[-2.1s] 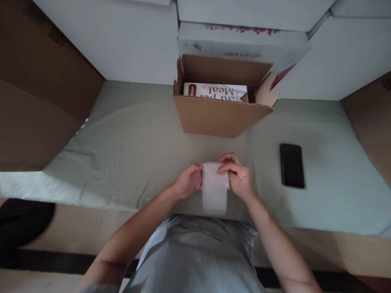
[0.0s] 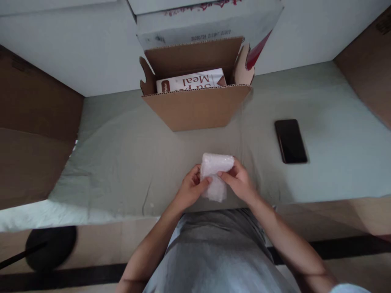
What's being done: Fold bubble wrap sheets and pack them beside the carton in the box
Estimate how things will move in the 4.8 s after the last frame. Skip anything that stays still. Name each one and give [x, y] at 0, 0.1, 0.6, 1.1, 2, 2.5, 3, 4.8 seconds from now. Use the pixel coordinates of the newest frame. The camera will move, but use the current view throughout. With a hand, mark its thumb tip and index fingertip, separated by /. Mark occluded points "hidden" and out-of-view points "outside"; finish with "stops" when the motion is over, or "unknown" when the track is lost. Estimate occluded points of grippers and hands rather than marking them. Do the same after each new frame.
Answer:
bubble wrap sheet: [216, 173] [215, 174] [209, 180] [212, 174] [240, 73] [233, 85] [233, 92] [224, 126]
open brown cardboard box: [198, 91] [198, 91] [198, 91] [198, 91] [198, 91] [198, 91] [198, 91] [183, 134]
left hand: [214, 178]/[211, 170] [213, 176]/[210, 173] [209, 180]/[208, 167] [206, 174]/[207, 164] unknown
right hand: [218, 172]/[220, 164] [218, 175]/[220, 167] [226, 178]/[216, 167] [215, 177]/[215, 164] [247, 59]/[242, 47] [227, 79]/[227, 68] [227, 84]/[227, 84] unknown

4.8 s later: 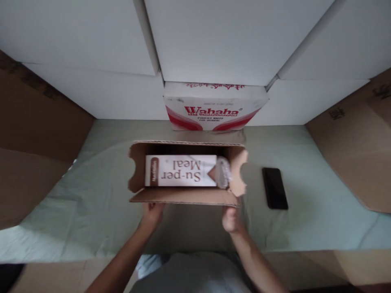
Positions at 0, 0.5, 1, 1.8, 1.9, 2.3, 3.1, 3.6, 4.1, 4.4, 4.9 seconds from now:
bubble wrap sheet: [223, 172] [223, 172] [229, 146] [238, 231] [217, 230] [205, 196] [202, 198] [206, 198] [204, 199] [204, 199] [205, 196]
open brown cardboard box: [187, 174] [203, 146] [205, 146] [203, 140] stops
left hand: [171, 195]/[171, 185] [180, 173]/[171, 151] [179, 178]/[168, 157] [179, 173]/[166, 153] [174, 179]/[162, 161] [205, 212]/[194, 187] [183, 203]/[186, 198] [206, 208]/[208, 190] [203, 194]/[203, 177] [187, 206]/[192, 193] [180, 222]/[188, 216]

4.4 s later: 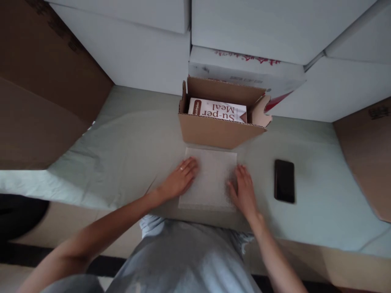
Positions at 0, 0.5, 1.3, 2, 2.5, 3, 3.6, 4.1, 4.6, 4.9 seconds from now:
bubble wrap sheet: [209, 179] [210, 177] [211, 172] [211, 171] [211, 172] [210, 179] stops
left hand: [193, 181]/[199, 170] [186, 193]/[194, 189] [189, 176]/[190, 176] [189, 183]/[193, 178] [188, 188]/[193, 178] [184, 179]/[185, 180] [182, 177]/[186, 168] [184, 178]/[188, 171] [215, 191]/[213, 171] [212, 191]/[210, 170]
right hand: [228, 184]/[233, 168] [223, 211]/[223, 190] [234, 188]/[238, 178] [228, 192]/[228, 179] [234, 191]/[231, 186] [237, 188]/[234, 185] [232, 186]/[230, 175] [231, 183]/[229, 174] [233, 182]/[234, 172] [210, 192]/[216, 173]

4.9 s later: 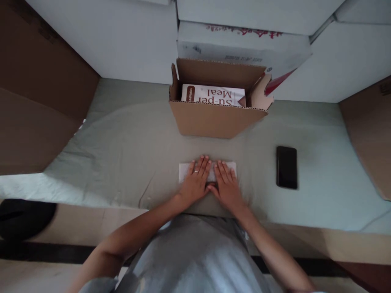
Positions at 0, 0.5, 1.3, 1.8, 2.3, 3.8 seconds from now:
bubble wrap sheet: [208, 172] [211, 171] [211, 177] [210, 182] [210, 179] [210, 187]
left hand: [214, 183]/[210, 162] [201, 179]/[208, 164] [211, 189]/[216, 175] [213, 199]/[216, 181] [211, 198]/[214, 186] [209, 196]/[209, 173]
right hand: [212, 184]/[217, 165] [230, 177]/[222, 166] [217, 158]/[214, 156] [216, 176]/[209, 174] [215, 175]/[212, 163] [217, 198]/[216, 192]

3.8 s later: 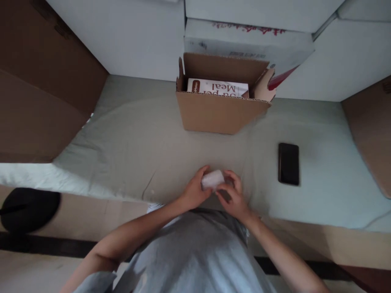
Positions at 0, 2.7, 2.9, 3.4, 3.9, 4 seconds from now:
bubble wrap sheet: [213, 180] [245, 90] [251, 95] [250, 105] stops
open brown cardboard box: [222, 98] [222, 98] [222, 98] [222, 98] [220, 107] [221, 107]
left hand: [211, 189]/[211, 167] [247, 108]/[243, 107] [235, 122]/[244, 101] [243, 122]/[243, 107] [190, 138]/[178, 114] [192, 138]/[179, 115]
right hand: [219, 191]/[218, 185] [252, 92]/[250, 92] [256, 89]/[256, 80] [261, 80]/[263, 80] [257, 106]/[261, 114] [258, 106]/[262, 111]

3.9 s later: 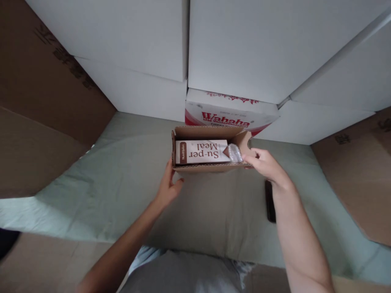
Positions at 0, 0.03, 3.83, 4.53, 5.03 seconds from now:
bubble wrap sheet: [235, 153] [235, 153] hidden [203, 213] [197, 203]
left hand: [184, 177]/[174, 155] [185, 177]/[176, 156] [175, 187]/[178, 180] [198, 203]/[200, 206] [188, 196]/[190, 198]

